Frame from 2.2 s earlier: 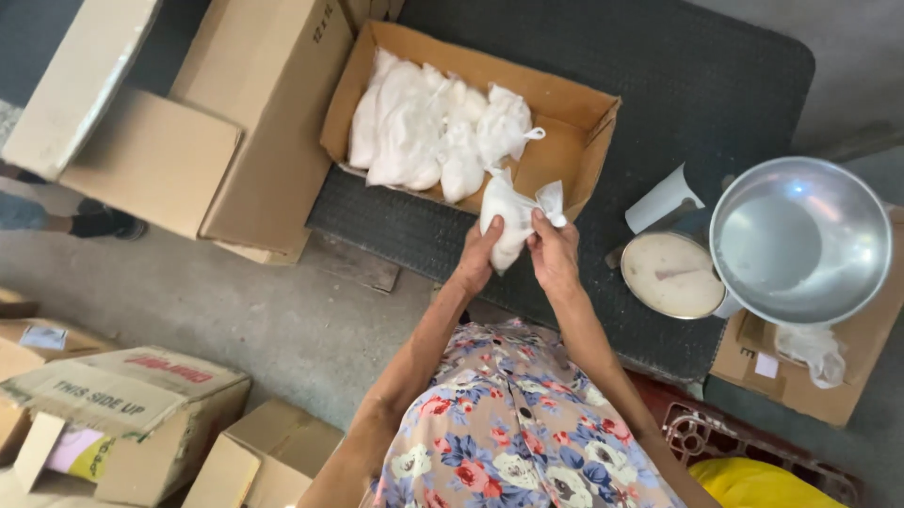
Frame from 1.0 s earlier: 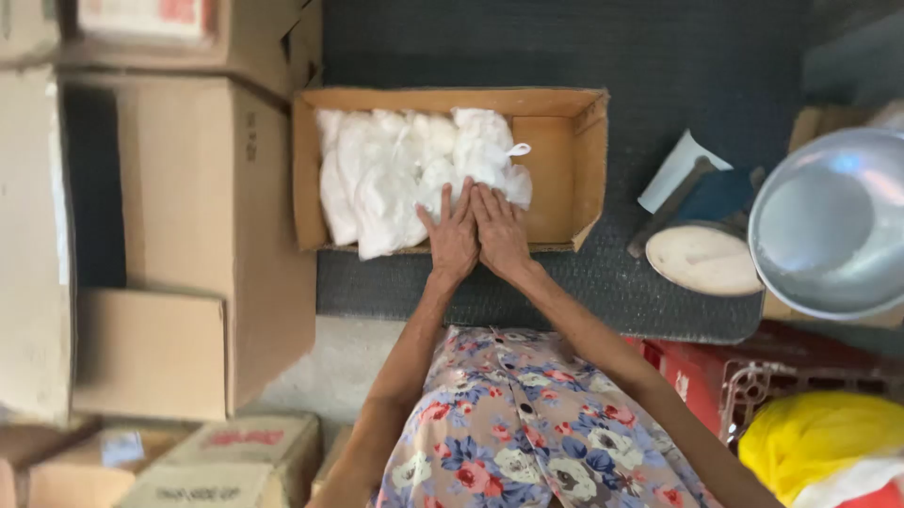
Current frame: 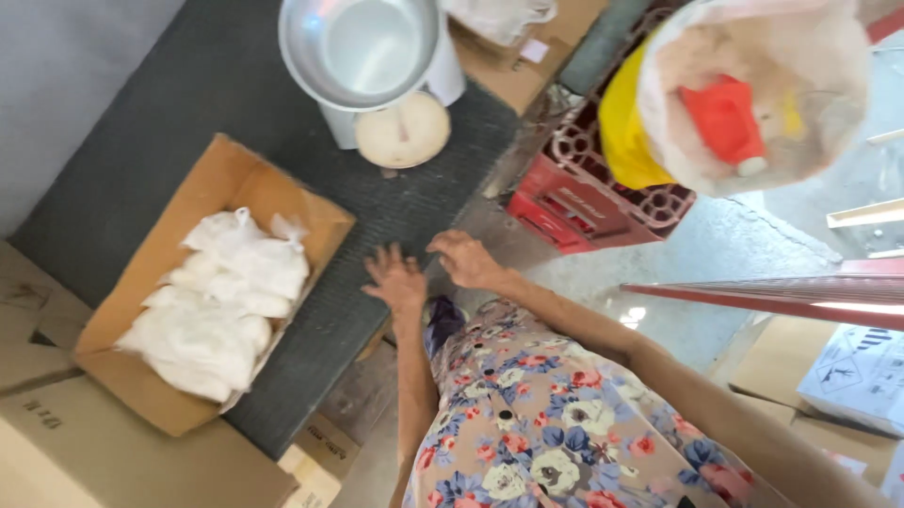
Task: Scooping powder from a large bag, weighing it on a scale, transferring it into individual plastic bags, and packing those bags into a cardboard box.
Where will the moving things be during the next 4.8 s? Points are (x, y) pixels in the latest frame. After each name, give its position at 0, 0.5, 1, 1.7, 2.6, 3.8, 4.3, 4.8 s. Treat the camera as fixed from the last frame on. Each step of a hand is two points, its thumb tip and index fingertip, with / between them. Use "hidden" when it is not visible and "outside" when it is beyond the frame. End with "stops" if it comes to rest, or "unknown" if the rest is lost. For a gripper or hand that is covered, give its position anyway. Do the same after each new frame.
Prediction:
thin translucent plastic bag: hidden hidden outside outside (545, 74) (529, 172) (509, 196) (521, 206)
left hand: (410, 261)/(391, 243) (524, 218)/(523, 206) (515, 102)/(521, 82) (510, 54)/(516, 43) (522, 66)/(521, 60) (494, 181)/(498, 174) (468, 175)/(478, 173) (503, 221)/(502, 216)
right hand: (443, 264)/(430, 250) (543, 221)/(535, 210) (523, 28)/(514, 17) outside (577, 50)/(559, 48) (575, 132)/(563, 135) (539, 204)/(540, 202) (561, 173)/(548, 176)

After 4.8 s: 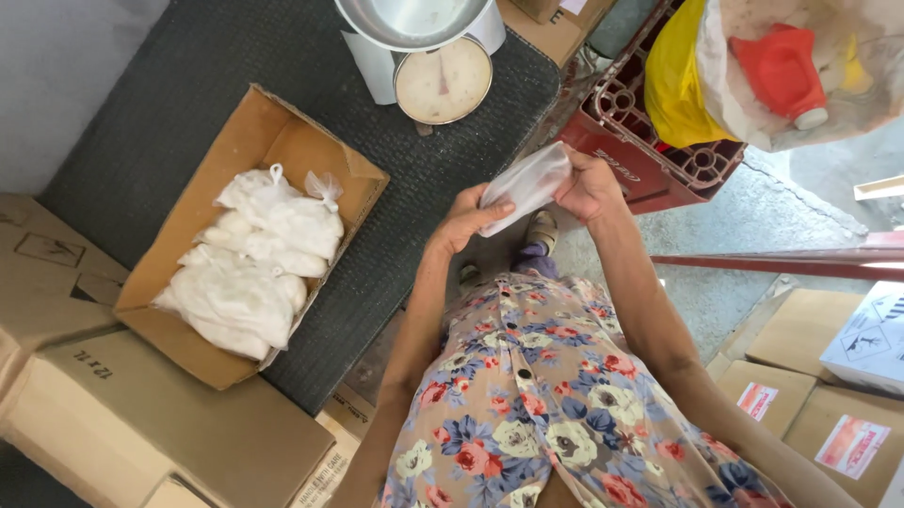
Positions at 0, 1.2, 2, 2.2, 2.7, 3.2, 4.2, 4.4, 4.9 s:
thin translucent plastic bag: (524, 186) (528, 184) (594, 107) outside outside outside outside outside outside
red plastic scoop: (778, 72) (778, 72) (778, 72) (778, 72) outside outside (758, 5) (746, 18) (744, 23)
large yellow and white powder sack: (784, 71) (784, 71) (784, 71) (784, 71) (784, 71) (801, 36) (822, 23) (828, 20) (841, 12)
left hand: (506, 203)/(505, 196) (486, 165)/(491, 165) (580, 82)/(581, 59) outside outside outside outside outside outside
right hand: (568, 146)/(553, 150) (579, 184)/(580, 167) (691, 125)/(689, 91) (813, 46)/(835, 11) outside outside (782, 1)/outside (785, 11)/(803, 5) (780, 9)/(804, 3)

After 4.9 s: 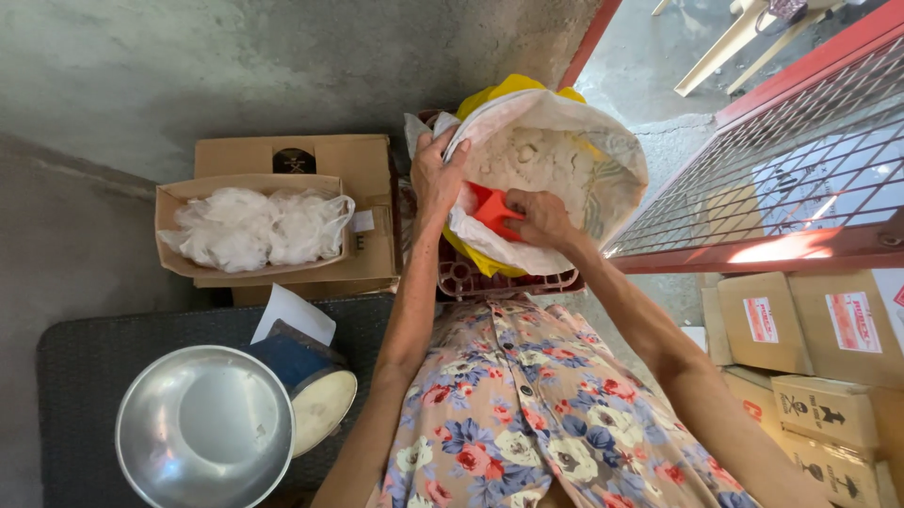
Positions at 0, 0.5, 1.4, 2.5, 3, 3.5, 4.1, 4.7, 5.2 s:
thin translucent plastic bag: (421, 131) (425, 130) (425, 141) (371, 243) (343, 306) (216, 403) (195, 412) (240, 385) (238, 391)
red plastic scoop: (494, 209) (497, 198) (527, 196) (447, 258) (399, 284) (335, 272) (267, 324) (270, 309) (267, 321)
large yellow and white powder sack: (542, 178) (546, 179) (544, 178) (499, 274) stops
left hand: (467, 143)/(456, 125) (466, 145)/(456, 129) (466, 152)/(449, 133) (347, 230)/(339, 226) (328, 313)/(324, 304) (195, 425)/(191, 404) (181, 437)/(164, 428) (215, 397)/(210, 382) (200, 401)/(197, 386)
right hand: (502, 223)/(512, 211) (511, 219)/(525, 207) (545, 224)/(563, 223) (478, 300)/(491, 292) (414, 338)/(425, 326) (342, 362)/(354, 347) (267, 399)/(259, 376) (244, 369)/(229, 378) (246, 381)/(224, 392)

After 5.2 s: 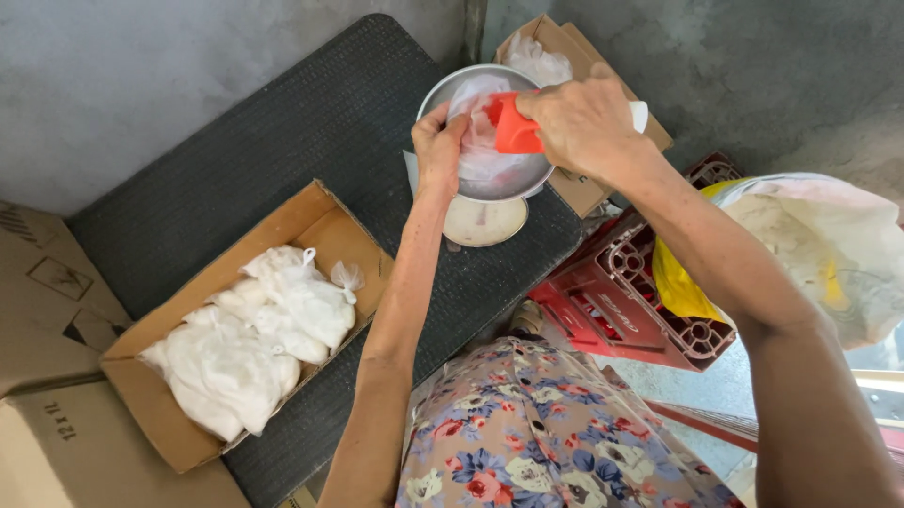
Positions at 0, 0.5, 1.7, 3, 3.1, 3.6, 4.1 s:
red plastic scoop: (520, 123) (527, 103) (524, 126) (511, 136) (510, 138) (515, 136) (533, 124)
left hand: (465, 111)/(471, 101) (461, 97)/(468, 75) (486, 140)/(481, 147) (492, 139)/(499, 137) (498, 143)/(506, 136) (493, 128)/(503, 130) (455, 140)/(446, 126)
right hand: (550, 123)/(527, 114) (565, 101)/(545, 93) (572, 132)/(565, 122) (548, 135)/(529, 119) (551, 139)/(528, 124) (558, 143)/(545, 133) (575, 142)/(577, 131)

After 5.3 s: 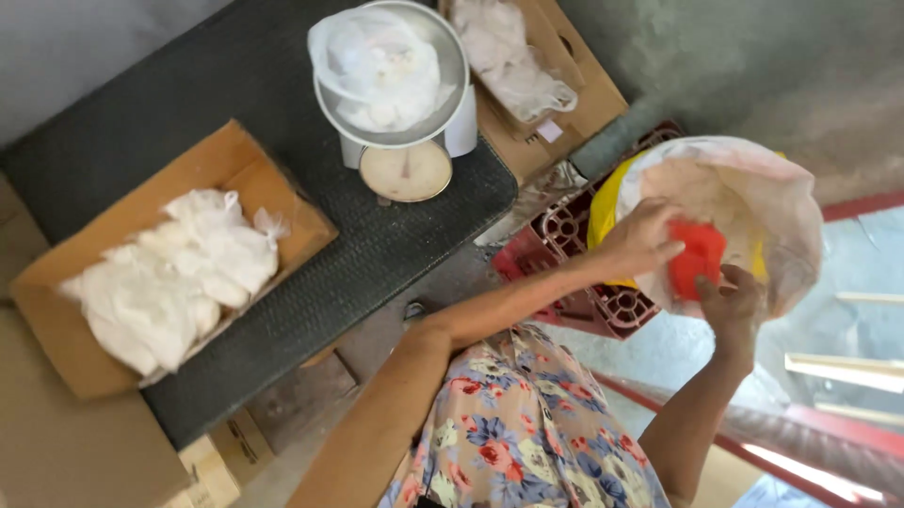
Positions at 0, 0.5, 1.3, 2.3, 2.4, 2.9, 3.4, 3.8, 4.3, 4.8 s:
thin translucent plastic bag: (381, 71) (381, 71) (413, 103) (418, 113) (420, 115) (415, 104) (418, 115) (417, 114) (411, 128) (414, 128)
red plastic scoop: (696, 258) (664, 263) stops
left hand: (676, 242)/(680, 207) (499, 126)/(489, 95) (377, 93)/(373, 78) (395, 132)/(393, 123) (379, 120)/(388, 119) (348, 96)/(367, 95) (343, 94)/(359, 92) (351, 82)/(370, 87) (378, 99)/(378, 101) (380, 101)/(384, 97)
right hand: (705, 278)/(727, 271) (599, 171)/(597, 153) (454, 57)/(457, 54) (465, 66)/(455, 57) (473, 77)/(461, 70) (471, 52)/(461, 40) (470, 60)/(460, 59) (465, 84)/(467, 69) (427, 103)/(411, 88) (431, 148)/(413, 84)

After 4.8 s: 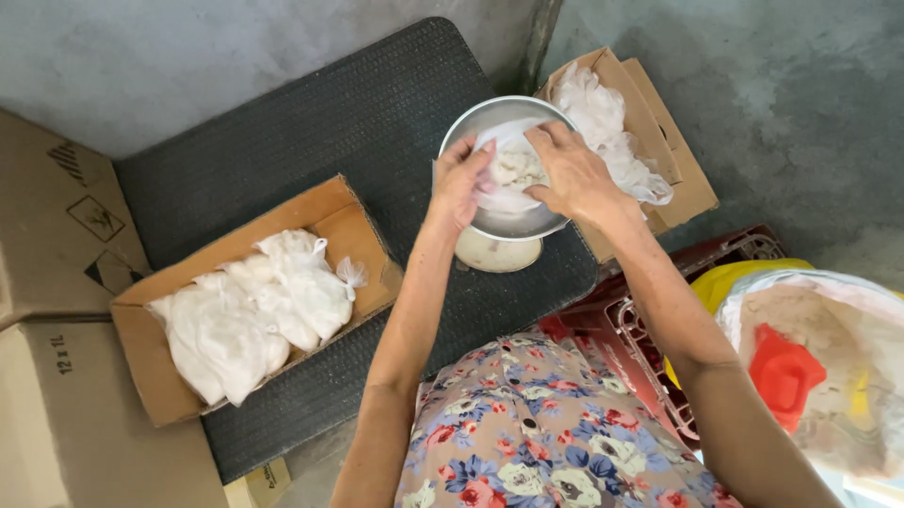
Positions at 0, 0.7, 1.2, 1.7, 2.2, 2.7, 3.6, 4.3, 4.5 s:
thin translucent plastic bag: (510, 168) (496, 119) stops
red plastic scoop: (784, 374) (784, 374) (796, 314) (813, 313) (862, 273) (863, 267) (804, 256) (814, 243) (818, 241)
large yellow and white powder sack: (809, 367) (809, 367) (809, 367) (809, 367) outside outside (876, 279) (874, 282) (898, 275)
left hand: (488, 142)/(490, 138) (534, 99)/(525, 65) (719, 220)/(732, 212) (712, 229)/(720, 224) (737, 195)/(743, 204) (757, 195)/(760, 213) (717, 203)/(731, 226) (719, 206)/(736, 225) (731, 203)/(748, 217)
right hand: (532, 193)/(528, 133) (666, 211)/(677, 188) (760, 335)/(789, 342) (776, 329)/(805, 331) (843, 309)/(847, 295) (836, 292)/(837, 281) (758, 286)/(769, 282) (757, 257)/(776, 276) (763, 262)/(784, 274)

